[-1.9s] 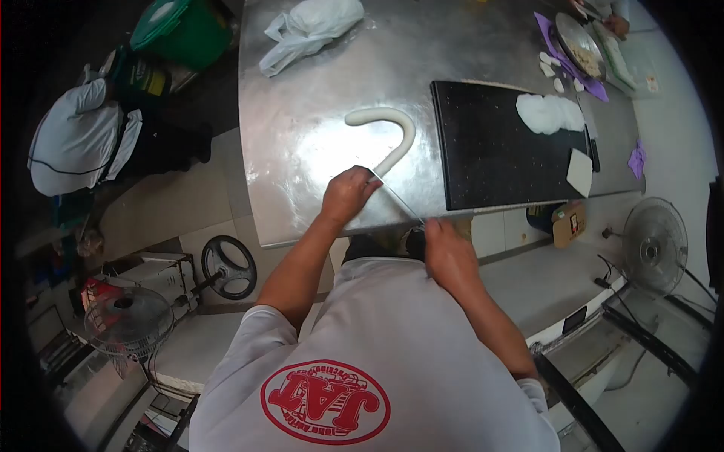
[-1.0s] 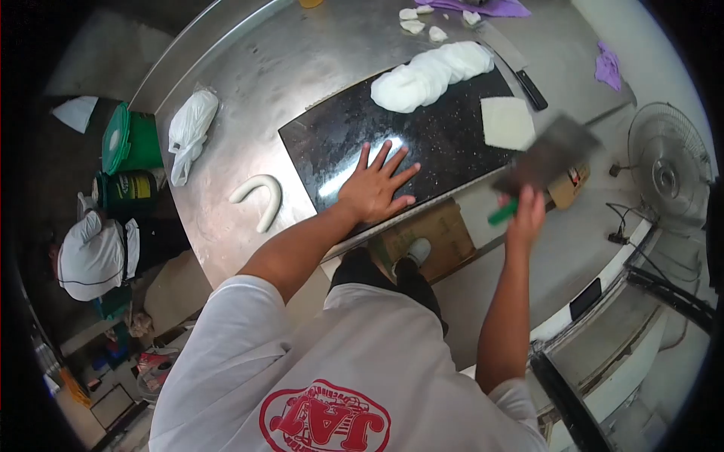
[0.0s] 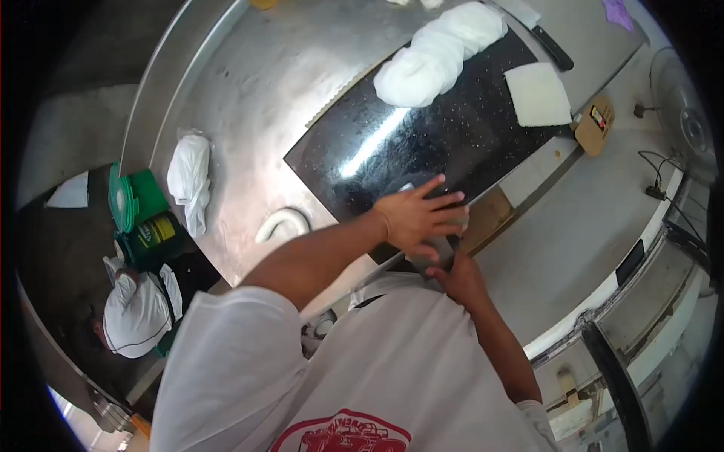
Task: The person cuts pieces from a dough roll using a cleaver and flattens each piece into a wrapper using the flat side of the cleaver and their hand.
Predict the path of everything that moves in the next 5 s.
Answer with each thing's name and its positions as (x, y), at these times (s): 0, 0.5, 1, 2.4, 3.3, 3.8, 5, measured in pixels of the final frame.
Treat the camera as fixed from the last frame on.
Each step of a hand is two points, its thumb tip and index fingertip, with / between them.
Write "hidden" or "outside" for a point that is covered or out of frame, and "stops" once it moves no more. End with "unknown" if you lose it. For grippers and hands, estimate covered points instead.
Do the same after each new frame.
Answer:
green-handled cleaver: (433, 251) (447, 240) (457, 235) (403, 239) (419, 175) (426, 168) (426, 168)
stack of white dough wrappers: (438, 53) (438, 53) (438, 53) (438, 53) (438, 53) (448, 41) (450, 42)
round white dough wrapper: hidden hidden (406, 223) (392, 221) (395, 107) hidden hidden
left hand: (435, 246)/(462, 218) (450, 240)/(471, 208) (462, 233)/(478, 202) (383, 216)/(382, 188) (373, 101)/(359, 88) (419, 66)/(398, 40) (437, 55)/(425, 44)
right hand: (436, 254)/(457, 226) (444, 257)/(466, 241) (453, 252)/(476, 231) (402, 254)/(416, 238) (459, 169)/(444, 147) (466, 16)/outside (476, 15)/(477, 5)

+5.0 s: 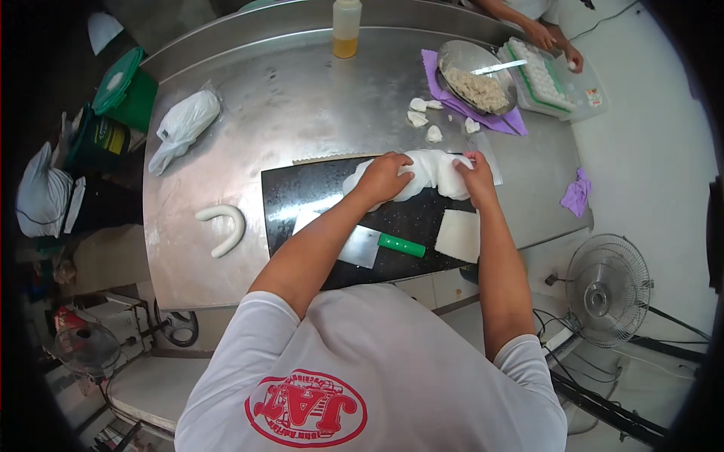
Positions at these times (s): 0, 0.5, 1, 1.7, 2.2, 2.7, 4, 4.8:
stack of white dough wrappers: (425, 172) (413, 179) (379, 188) (376, 188) (372, 194) (353, 212) (315, 261) (319, 251)
left hand: (411, 176)/(409, 163) (390, 179)/(392, 166) (348, 181)/(360, 175) (353, 185)/(355, 180) (350, 193)/(354, 188) (328, 214)/(333, 205) (295, 271)/(294, 259) (296, 269)/(296, 254)
right hand: (456, 163)/(462, 157) (419, 173)/(422, 158) (387, 174)/(386, 165) (380, 179)/(378, 167) (373, 184)/(370, 171) (353, 201)/(351, 189) (309, 259)/(306, 250) (319, 245)/(317, 234)

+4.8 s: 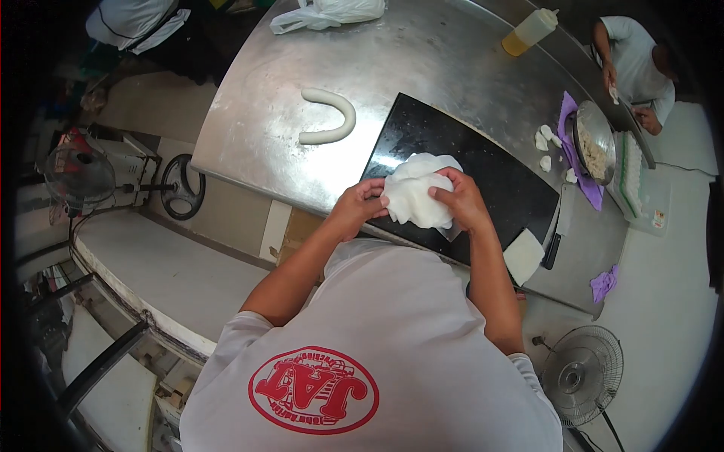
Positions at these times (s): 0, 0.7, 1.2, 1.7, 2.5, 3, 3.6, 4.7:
green-handled cleaver: (450, 232) (450, 232) (450, 232) (450, 232) (443, 236) (462, 193) (465, 193) (532, 268)
stack of white dough wrappers: (417, 197) (417, 195) (499, 189) (469, 190) (480, 217) (539, 236) hidden hidden
left hand: (389, 200)/(391, 186) (387, 198)/(381, 200) (382, 190)/(380, 179) (484, 250)/(495, 244) (422, 251)/(434, 234) (439, 217)/(449, 199) (441, 212)/(451, 194) (357, 245)/(355, 242)
right hand: (428, 191)/(429, 180) (424, 190)/(427, 179) (505, 181)/(511, 173) (493, 203)/(474, 191) (486, 215)/(495, 201) (552, 232)/(558, 221) (588, 198)/(592, 188) (499, 285)/(504, 285)

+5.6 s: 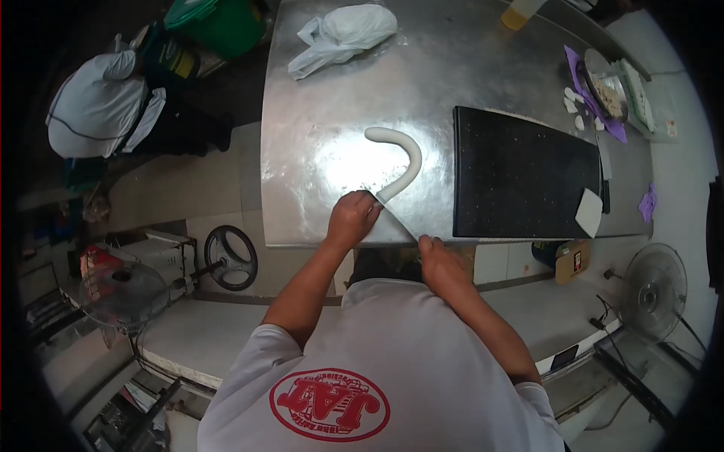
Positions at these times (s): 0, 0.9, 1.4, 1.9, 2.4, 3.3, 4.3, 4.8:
green-handled cleaver: (397, 221) (591, 224) (481, 252) (486, 257) (490, 257) (489, 250) (499, 219) (505, 234)
round white dough wrapper: (374, 201) hidden hidden hidden hidden hidden (495, 214) (502, 258)
left hand: (379, 210)/(372, 207) (516, 235)/(528, 212) (510, 250)/(525, 233) (500, 261)/(520, 252) (505, 262)/(522, 254) (510, 252)/(531, 241) (506, 200)/(518, 183) (521, 247)/(524, 242)
right hand: (427, 259)/(428, 254) (585, 240)/(575, 240) (490, 258)/(487, 255) (486, 267)/(489, 261) (488, 265)/(498, 262) (496, 263)/(500, 255) (489, 243)/(497, 241) (510, 277)/(507, 271)

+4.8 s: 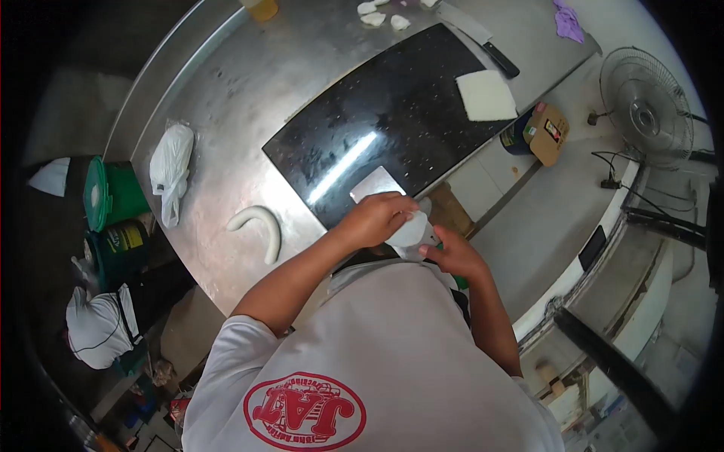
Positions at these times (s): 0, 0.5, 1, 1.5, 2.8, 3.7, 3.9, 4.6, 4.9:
green-handled cleaver: (393, 207) (495, 163) (460, 142) (287, 262) (382, 245) (389, 219) (400, 232) (405, 190) (411, 218)
round white dough wrapper: (408, 229) (438, 50) stops
round white dough wrapper: hidden hidden hidden (253, 274) hidden (369, 208) stops
left hand: (407, 213)/(410, 204) (412, 81)/(397, 67) (286, 264)/(269, 264) (276, 261)/(268, 258) (398, 233)/(410, 200) (401, 210)/(419, 180) (409, 227)/(427, 200) (416, 179)/(427, 149) (428, 211)/(440, 182)
right hand: (419, 248)/(424, 238) (506, 204)/(510, 203) (466, 172)/(464, 174) (322, 284)/(322, 277) (398, 252)/(403, 245) (393, 241)/(406, 222) (399, 249)/(420, 231) (409, 210)/(429, 194) (414, 237)/(432, 217)

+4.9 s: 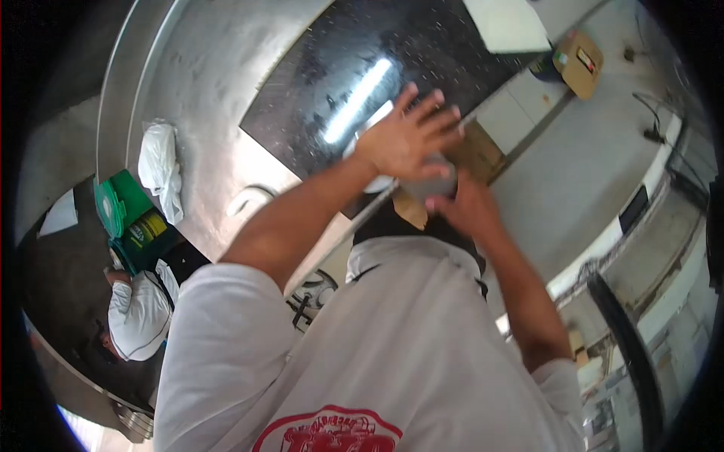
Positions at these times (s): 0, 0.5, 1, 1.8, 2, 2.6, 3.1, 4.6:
green-handled cleaver: (425, 177) (416, 179) (370, 149) (420, 161) (465, 139) (521, 155) (586, 89) (466, 207)
round white dough wrapper: (374, 180) (374, 180) (367, 170) (440, 207) (491, 182) (560, 133) outside outside
left hand: (444, 170)/(458, 133) (436, 173)/(452, 132) (330, 137)/(318, 107) (436, 190)/(447, 177) (484, 164)/(494, 145) (563, 91)/(571, 73) (394, 132)/(392, 126) (380, 180)/(370, 143)
right hand: (430, 200)/(452, 171) (417, 212)/(439, 181) (378, 198)/(399, 181) (450, 225)/(453, 201) (495, 215)/(495, 191) (537, 202)/(540, 188) (579, 140)/(569, 136) (488, 256)/(490, 252)

